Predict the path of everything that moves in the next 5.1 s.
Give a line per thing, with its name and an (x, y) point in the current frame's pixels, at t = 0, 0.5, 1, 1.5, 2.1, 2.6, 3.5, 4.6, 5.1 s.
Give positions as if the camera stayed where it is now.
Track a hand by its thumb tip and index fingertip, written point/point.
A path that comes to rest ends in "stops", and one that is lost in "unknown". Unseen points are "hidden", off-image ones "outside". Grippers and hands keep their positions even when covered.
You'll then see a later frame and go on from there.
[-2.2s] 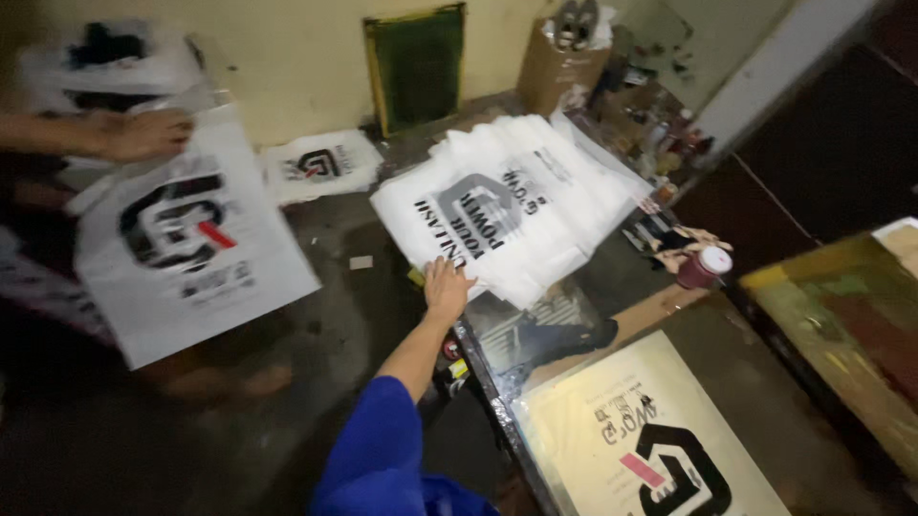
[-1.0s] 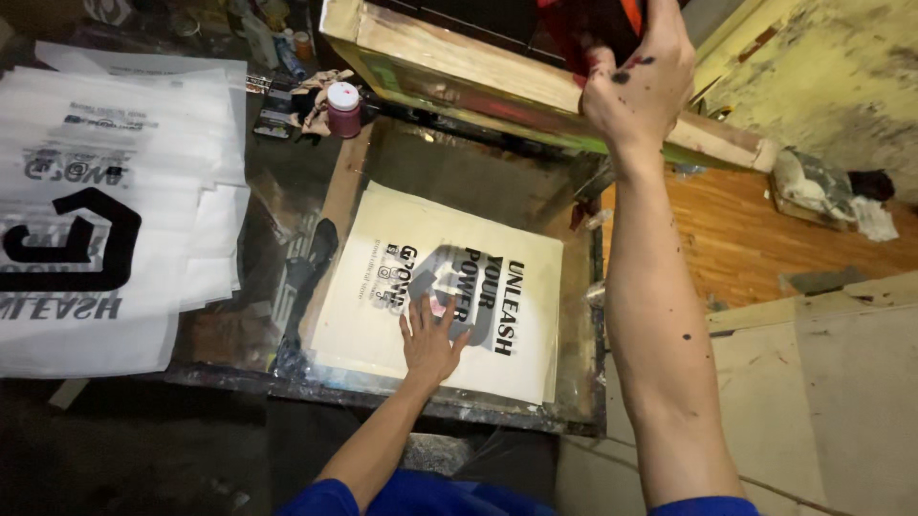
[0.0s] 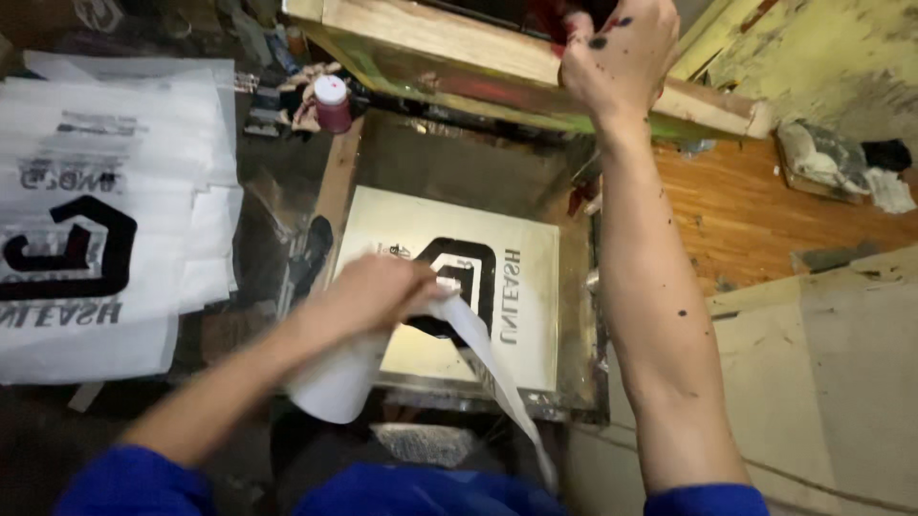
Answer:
translucent printed plastic bag: (409, 344) (383, 333) (356, 321) (433, 297) (437, 292) (434, 301) (434, 301) (434, 301) (326, 270)
wooden screen printing frame: (516, 69) (521, 97) (521, 83) (505, 89) (504, 88) (479, 160) (447, 238) (459, 191) (486, 142)
red ink-stained squeegee: (571, 17) (558, 9) (569, 31) (562, 29) (557, 34) (530, 116) (450, 288) (514, 221) (597, 98)
left hand: (446, 309)/(425, 311) (400, 230)/(384, 205) (436, 389)/(422, 347) (497, 350)/(491, 315) (499, 347)/(492, 314) (428, 336)/(412, 318) (363, 361)/(324, 362) (356, 268)/(360, 272) (239, 217)/(222, 223)
right hand: (582, 29)/(613, 46) (582, 77)/(595, 2) (587, 44)/(614, 43) (581, 63)/(598, 27) (578, 66)/(597, 37) (546, 176)/(561, 122) (459, 323)/(453, 277) (545, 247)/(530, 227) (609, 169)/(615, 119)

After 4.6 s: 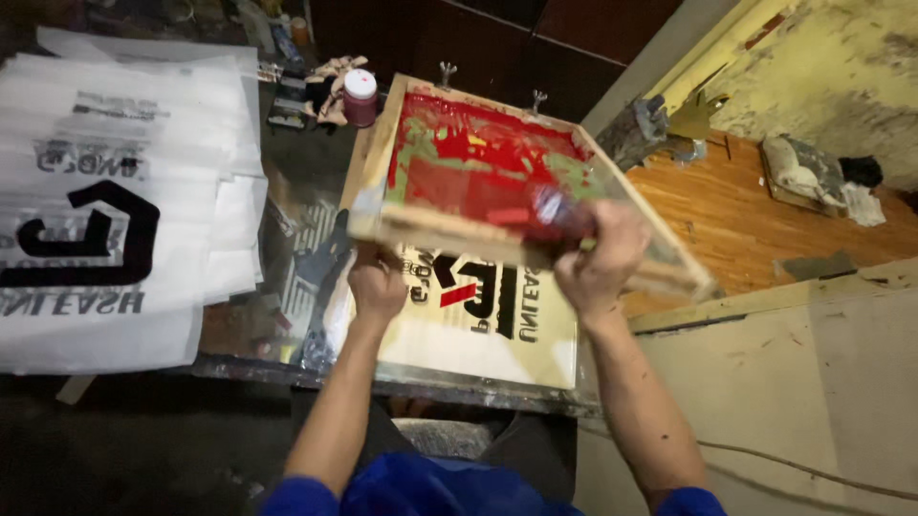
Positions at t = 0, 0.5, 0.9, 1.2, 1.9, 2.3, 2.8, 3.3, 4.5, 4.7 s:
translucent printed plastic bag: (459, 298) (344, 259) (201, 185) (224, 179) stops
translucent printed plastic bag: (86, 234) (86, 234) (86, 234) (40, 279) (203, 419) (431, 334) (455, 293) (455, 288) hidden hidden
wooden screen printing frame: (502, 183) (526, 137) (535, 134) (533, 99) (536, 90) (584, 122) (576, 117) (579, 114) (475, 237) (466, 230)
red ink-stained squeegee: (559, 215) (642, 98) (642, 85) (622, 53) (633, 28) (641, 48) (633, 51) (633, 48) (494, 254) (473, 204)
left hand: (390, 257)/(393, 262) (267, 201)/(246, 206) (216, 232)/(186, 202) (144, 340)/(91, 331) (349, 371)/(326, 390) (520, 291)/(495, 307) (471, 346)/(457, 298) (468, 343)/(454, 293) (384, 354)/(341, 346) (381, 357)/(344, 356)
right hand: (587, 242)/(577, 221) (648, 168)/(659, 119) (647, 132)/(655, 137) (638, 112)/(645, 116) (631, 91)/(645, 94) (649, 106)/(674, 39) (638, 111)/(674, 36) (647, 112)/(672, 39) (505, 278)/(509, 250) (479, 231)/(483, 204)

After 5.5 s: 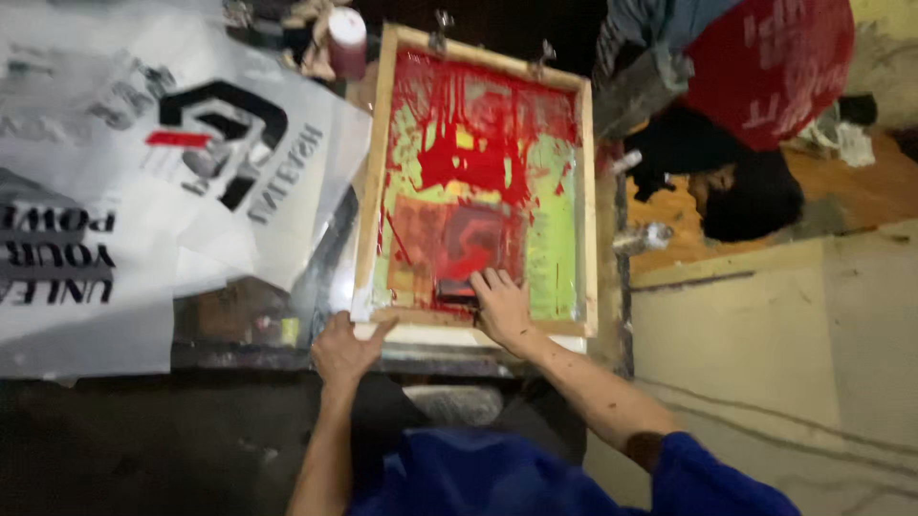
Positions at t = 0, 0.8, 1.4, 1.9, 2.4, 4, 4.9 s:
translucent printed plastic bag: hidden (476, 270) (476, 270) (491, 281) (480, 292) stops
wooden screen printing frame: (480, 189) (501, 164) (628, 63) (632, 66) (651, 84) (637, 41) (598, 46)
red ink-stained squeegee: (459, 292) (536, 236) outside outside outside hidden outside
left hand: (396, 326)/(354, 330) (391, 269)/(361, 281) (401, 230)/(391, 208) (402, 272)/(367, 241) (401, 296)/(366, 271) (389, 304)/(358, 282) (389, 301)/(357, 280)
right hand: (479, 297)/(473, 275) (554, 266)/(562, 238) (656, 62)/outside (646, 25)/outside (670, 47)/outside outside (641, 3)/(655, 6)

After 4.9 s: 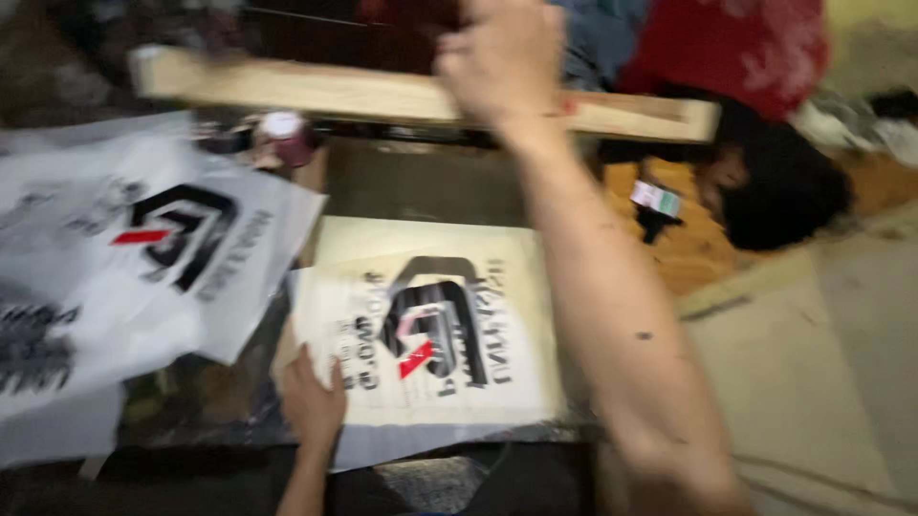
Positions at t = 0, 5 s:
wooden screen printing frame: (430, 97) (457, 63)
red ink-stained squeegee: (416, 29) outside
left hand: (337, 370)/(305, 352) (270, 345)/(255, 327)
right hand: (456, 53)/(469, 52) outside

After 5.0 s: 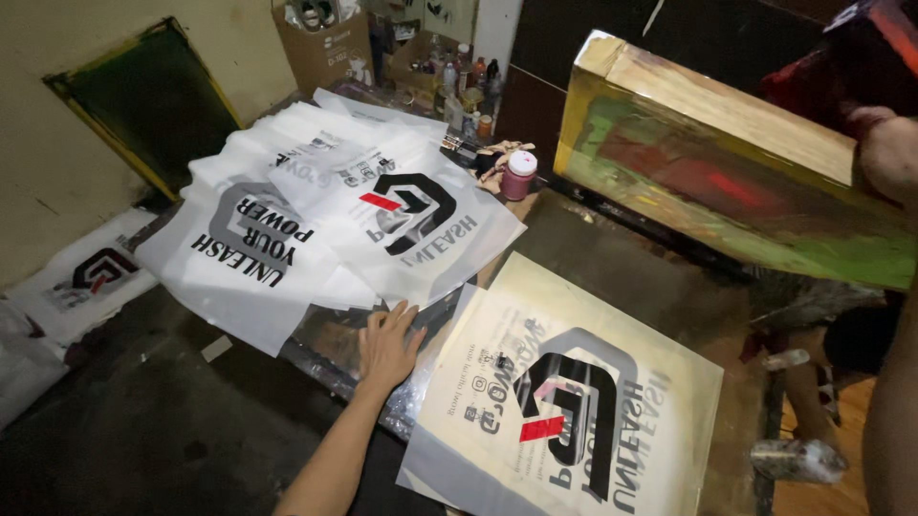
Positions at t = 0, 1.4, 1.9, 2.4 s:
wooden screen printing frame: (732, 172) hidden (741, 191) (751, 178)

